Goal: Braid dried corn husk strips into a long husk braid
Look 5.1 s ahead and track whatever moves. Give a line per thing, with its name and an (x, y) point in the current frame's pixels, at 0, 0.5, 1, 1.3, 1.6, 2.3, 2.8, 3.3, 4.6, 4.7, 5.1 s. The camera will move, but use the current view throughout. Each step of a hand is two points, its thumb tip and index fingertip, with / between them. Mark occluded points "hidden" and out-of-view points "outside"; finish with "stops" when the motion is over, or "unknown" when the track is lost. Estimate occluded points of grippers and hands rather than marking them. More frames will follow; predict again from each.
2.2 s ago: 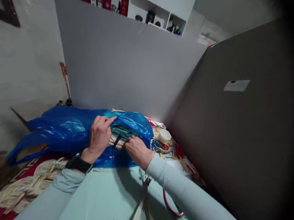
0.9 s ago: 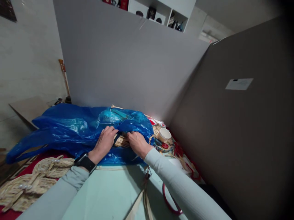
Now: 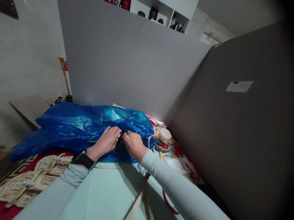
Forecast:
tied bundle of corn husks: (120, 138) (123, 132) (125, 135) (124, 134) (123, 136) (123, 137) (125, 138) (123, 138) (127, 139) (127, 139) (125, 138)
tapered corn husk strip: hidden hidden hidden hidden hidden (144, 135) (147, 169) (152, 167) hidden hidden hidden
left hand: (122, 140)/(123, 132) (117, 136)/(126, 126) (117, 136)/(125, 128) (118, 134)/(123, 127) (120, 139)/(123, 129) (118, 136)/(122, 129) (117, 137)/(124, 128) (108, 140)/(115, 137) (128, 143)/(128, 139) (125, 142)/(126, 137) (122, 136)/(122, 132)
right hand: (122, 143)/(123, 137) (126, 137)/(128, 133) (133, 138)/(132, 138) (135, 136)/(133, 135) (131, 139)/(131, 139) (159, 148)/(157, 151) (162, 182)/(163, 191) (166, 174)/(167, 184) (130, 145)/(131, 140) stops

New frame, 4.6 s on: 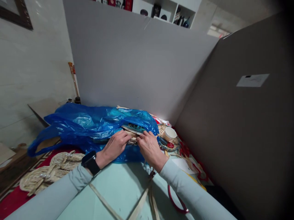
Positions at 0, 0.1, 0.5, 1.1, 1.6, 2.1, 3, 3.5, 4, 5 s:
tied bundle of corn husks: (131, 137) (131, 138) (129, 136) (127, 135) (128, 135) (128, 137) (130, 138) (132, 138) (132, 137) (116, 133)
left hand: (132, 142)/(133, 137) (130, 140)/(131, 136) (126, 135)/(126, 130) (126, 135)/(127, 131) (127, 135)/(127, 130) (123, 137)/(128, 132) (123, 137)/(128, 133) (127, 136)/(125, 132) (125, 134)/(124, 130) (116, 127)/(117, 123)
right hand: (135, 144)/(135, 139) (135, 144)/(135, 138) (135, 143)/(136, 138) (131, 136)/(130, 137) (133, 137)/(132, 135) (134, 134)/(134, 136) (134, 141)/(135, 136) (138, 139)/(139, 134) unknown

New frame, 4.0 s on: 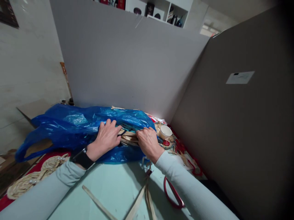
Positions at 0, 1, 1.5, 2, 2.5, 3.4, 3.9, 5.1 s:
tied bundle of corn husks: (128, 137) (111, 134) (112, 135) (111, 135) (116, 139) (141, 149) stops
wide corn husk: hidden hidden (112, 130) (102, 106) (111, 125) (163, 179) (164, 182) (163, 182)
left hand: (121, 135)/(119, 130) (112, 128)/(113, 124) (111, 131)/(112, 126) (90, 104)/(92, 107) (111, 131)/(106, 134) (167, 184)/(157, 181) (169, 186)/(160, 189) (164, 188)/(158, 192)

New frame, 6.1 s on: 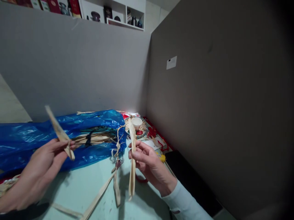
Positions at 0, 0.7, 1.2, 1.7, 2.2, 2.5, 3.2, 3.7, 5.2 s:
wide corn husk: (133, 158) (127, 164) (124, 158) (121, 164) (118, 175) (119, 168) (118, 173) (119, 170) (160, 145)
narrow corn husk strip: hidden (114, 149) (109, 152) (109, 150) (112, 156) (112, 159) (112, 156) (106, 147) hidden
right hand: (132, 154)/(130, 148) (116, 166)/(122, 157) (119, 160)/(120, 162) (119, 164)/(121, 159) (118, 163)/(121, 164) (116, 167)/(122, 164) (117, 172)/(119, 165) (124, 181)/(127, 170) (158, 152)/(163, 160)

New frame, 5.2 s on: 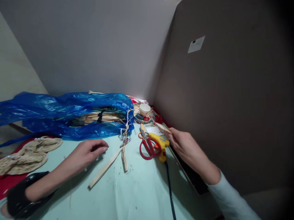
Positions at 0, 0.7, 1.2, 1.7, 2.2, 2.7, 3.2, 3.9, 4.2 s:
wide corn husk: (166, 131) (188, 149) stops
narrow corn husk strip: hidden (134, 152) (136, 151) (136, 150) (137, 145) (140, 145) (128, 148) (128, 155) (128, 154)
left hand: (109, 146)/(109, 150) (127, 148)/(121, 146) (127, 146)/(123, 149) (126, 147)/(121, 153) (127, 145)/(122, 150) (127, 145)/(123, 151) (128, 146)/(124, 152) (128, 146)/(126, 151) (128, 146)/(123, 152)
right hand: (166, 135)/(169, 142) (125, 158)/(124, 159) (126, 160)/(128, 161) (130, 158)/(130, 163) (133, 151)/(136, 162) (137, 150)/(139, 158) (135, 151)/(136, 159) (131, 165)/(128, 164) (130, 162)/(129, 167)

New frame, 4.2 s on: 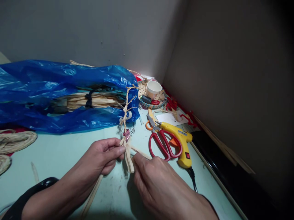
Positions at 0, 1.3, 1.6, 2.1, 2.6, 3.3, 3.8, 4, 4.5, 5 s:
narrow corn husk strip: (131, 158) (138, 178) hidden hidden hidden hidden hidden hidden hidden hidden
corn husk braid with loose ends: (125, 144) (124, 148) (123, 148) (121, 152) (120, 150) (122, 152) (120, 152) (123, 153) stops
left hand: (131, 147)/(124, 154) (130, 152)/(126, 155) (129, 153)/(122, 157) (123, 155)/(116, 162) (127, 153)/(123, 158) (126, 157)/(122, 158) (118, 157)/(118, 169) (119, 177)/(129, 169) (131, 153)/(126, 159) (131, 153)/(120, 161)
right hand: (135, 171)/(134, 176) (129, 148)/(129, 154) (128, 149)/(126, 154) (125, 167)/(121, 173) (121, 163)/(120, 164) (129, 156)/(124, 167) (124, 151)/(122, 165) (125, 154)/(121, 170) (127, 152)/(118, 169) (133, 155)/(129, 160)

